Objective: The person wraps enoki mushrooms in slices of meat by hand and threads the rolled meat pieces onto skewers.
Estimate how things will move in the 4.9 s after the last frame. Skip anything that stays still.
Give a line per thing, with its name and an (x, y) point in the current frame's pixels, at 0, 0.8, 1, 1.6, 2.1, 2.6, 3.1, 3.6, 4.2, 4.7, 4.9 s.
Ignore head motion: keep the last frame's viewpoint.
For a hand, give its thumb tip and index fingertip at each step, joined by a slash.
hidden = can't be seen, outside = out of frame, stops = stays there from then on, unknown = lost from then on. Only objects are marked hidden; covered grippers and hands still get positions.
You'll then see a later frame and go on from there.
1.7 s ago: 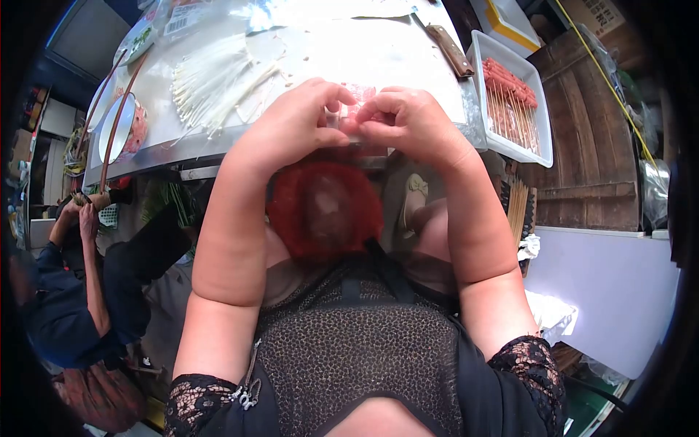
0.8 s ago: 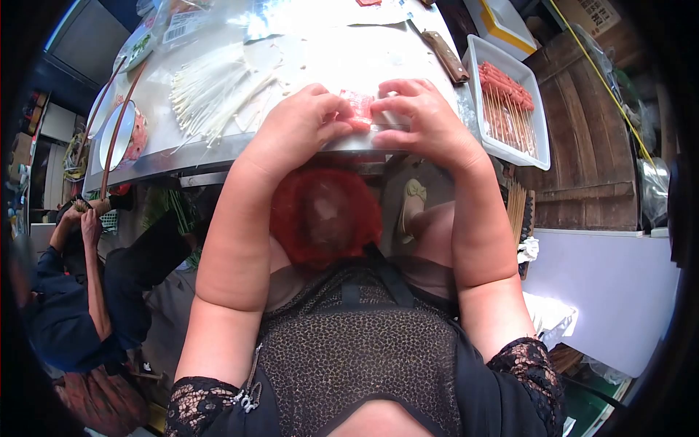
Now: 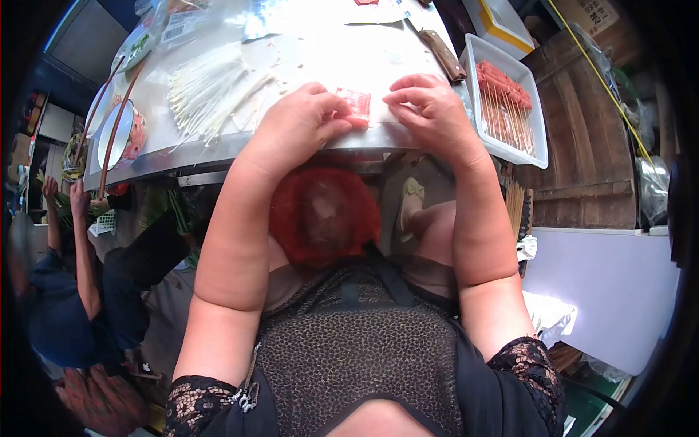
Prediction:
thin red meat slice: (354, 108) (351, 107) (351, 104) (335, 116) (346, 106) (330, 101) (326, 89) (353, 92) (352, 102) (358, 106) (357, 108)
left hand: (343, 125)/(342, 115) (347, 121)/(343, 112) (351, 116)/(347, 107) (336, 136)/(330, 106) (341, 115)/(333, 104) (335, 109)/(330, 91) (321, 97)/(318, 66) (341, 102)/(345, 88) (326, 108)/(326, 92) (332, 110)/(329, 97) (341, 107)/(333, 99)
right hand: (395, 108)/(392, 103) (390, 110)/(397, 113) (389, 104)/(385, 86) (354, 121)/(350, 115) (391, 92)/(372, 89) (349, 111)/(349, 104) (339, 91)/(336, 76) (352, 78)/(344, 99) (515, 213)/(518, 213) (500, 244)/(500, 247) (505, 249)/(504, 251)

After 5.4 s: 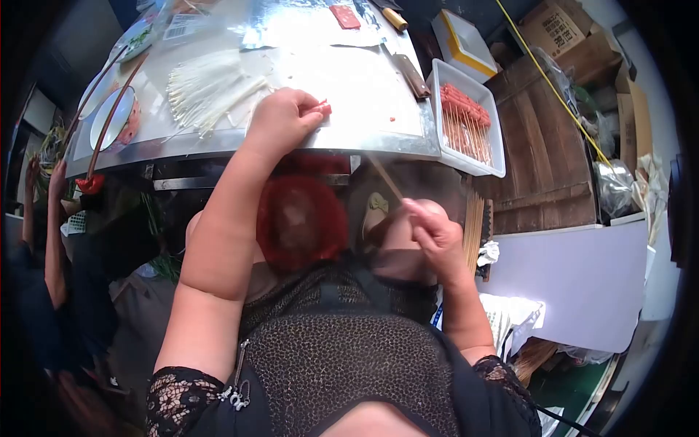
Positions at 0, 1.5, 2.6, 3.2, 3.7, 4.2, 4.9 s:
thin red meat slice: (322, 108) (326, 108) (392, 92) stops
bamboo skewer: (391, 184) (343, 135) (410, 109) stops
thin red meat slice: (345, 16) (345, 16) (342, 16) (340, 16) (340, 5) (304, 89) (308, 97)
small enoki mushroom bunch: hidden hidden (209, 47) (220, 65) (227, 67) (244, 82) (271, 88)
left hand: (324, 112)/(315, 107) (327, 113)/(315, 110) (208, 53)/(212, 55) (207, 53)/(218, 54) (211, 53)/(223, 54) (241, 61)/(247, 57) (269, 85)/(270, 68)
right hand: (416, 223)/(408, 201) (362, 161)/(353, 143) (347, 26)/(351, 25) (343, 13)/(348, 14) outside (312, 104)/(316, 102) (286, 80)/(285, 87)

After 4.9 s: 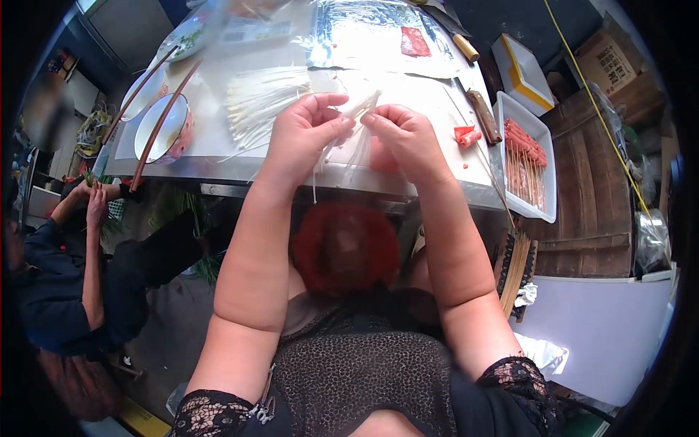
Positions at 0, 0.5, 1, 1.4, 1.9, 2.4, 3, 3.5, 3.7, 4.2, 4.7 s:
thin red meat slice: (382, 154) (382, 154) (382, 154) (382, 154) (382, 154) (382, 154) (382, 154) (382, 154) (382, 154) (390, 138) (392, 141)
small enoki mushroom bunch: (348, 122) (375, 131) (396, 133) (389, 135) (383, 152) (408, 146) (396, 145) hidden hidden hidden hidden
left hand: (347, 120)/(346, 99) (353, 111)/(359, 104) (387, 136)/(394, 150) (386, 143)/(387, 159) (386, 165)/(390, 172) (399, 142)/(406, 153) (389, 140)/(389, 145) (390, 159)/(392, 152) (383, 155)/(381, 148) (381, 157)/(379, 151) (385, 163)/(378, 156)
right hand: (366, 117)/(362, 122) (382, 129)/(379, 125) (407, 135)/(397, 127) (394, 146)/(392, 133) (404, 161)/(405, 157) (401, 159)/(399, 163) (396, 150)/(395, 147) (395, 159)/(397, 157) (389, 157)/(396, 158) (396, 170)/(399, 162) (395, 173)/(399, 167)

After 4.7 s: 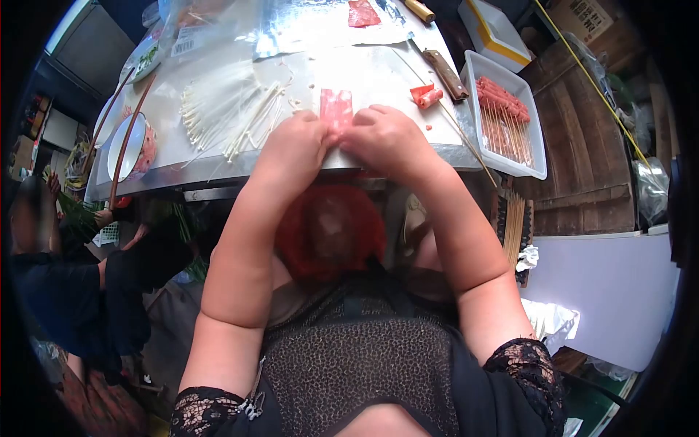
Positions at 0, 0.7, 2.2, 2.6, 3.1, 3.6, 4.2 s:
left hand: (335, 138)/(328, 132) (328, 142)/(325, 139) (338, 140)/(333, 131) (319, 144)/(326, 114) (334, 136)/(336, 124) (336, 137)/(336, 125) (340, 128)/(334, 124)
right hand: (348, 146)/(351, 139) (345, 147)/(350, 141) (354, 133)/(353, 122) (344, 130)/(341, 124) (362, 126)/(361, 118) (364, 129)/(362, 124) (363, 117)/(363, 104)

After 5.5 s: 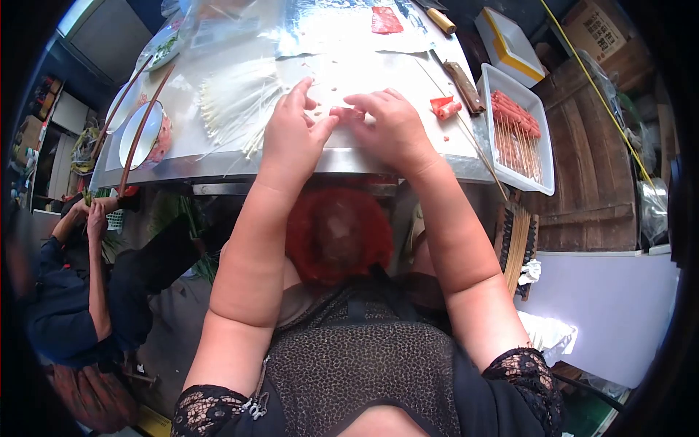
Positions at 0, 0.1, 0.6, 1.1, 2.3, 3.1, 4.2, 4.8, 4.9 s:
thin red meat slice: (446, 108) (446, 108) (446, 108) (395, 150) (378, 147) (451, 109) stops
bamboo skewer: (464, 128) (464, 128) (463, 125) (412, 153) (401, 149) hidden (469, 121) stops
thin red meat slice: (344, 114) (341, 104) (344, 101) (333, 106) (340, 107) (443, 101) stops
thin red meat slice: (387, 20) (387, 20) (387, 20) (387, 20) (387, 20) (387, 20) (375, 33) (357, 107) (357, 107)
small enoki mushroom bunch: hidden hidden hidden hidden hidden (291, 97) (254, 81) (332, 99) (328, 103)
left hand: (331, 119)/(311, 83) (343, 110)/(326, 95) (352, 111)/(348, 105) (335, 119)/(326, 117) (337, 115)/(327, 114) (282, 110)/(273, 110) (245, 68)/(254, 68) (328, 108)/(330, 109) (325, 111)/(327, 105)
right hand: (353, 117)/(351, 99) (353, 112)/(354, 94) (465, 131)/(472, 116) (440, 186)/(433, 170) (425, 171)/(419, 162) (397, 50)/(400, 47) (380, 23)/(380, 21) (335, 95)/(329, 96) (338, 95)/(333, 95)

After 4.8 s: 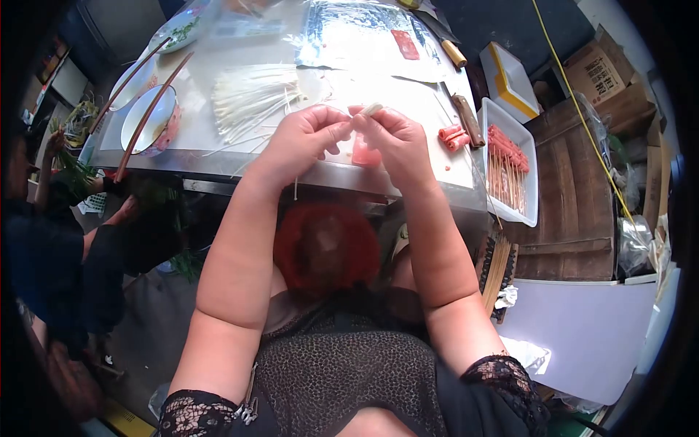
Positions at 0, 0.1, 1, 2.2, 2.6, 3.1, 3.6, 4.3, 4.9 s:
small enoki mushroom bunch: (355, 118) (350, 121) (364, 154) (400, 149) (391, 151) (373, 165) (387, 154) (387, 137) hidden
left hand: (350, 126)/(350, 127) (347, 128)/(347, 123) (357, 146)/(360, 147) (386, 153)/(391, 175) (387, 156)/(388, 177) (372, 159)/(375, 171) (384, 142)/(385, 151) (380, 134)/(378, 142) (370, 155)/(367, 145)
right hand: (360, 116)/(352, 115) (362, 115)/(354, 114) (373, 142)/(368, 149) (395, 161)/(387, 151) (394, 159)/(390, 149) (397, 168)/(386, 154) (390, 161)/(387, 165) (383, 146)/(380, 142) (377, 157)/(381, 156)

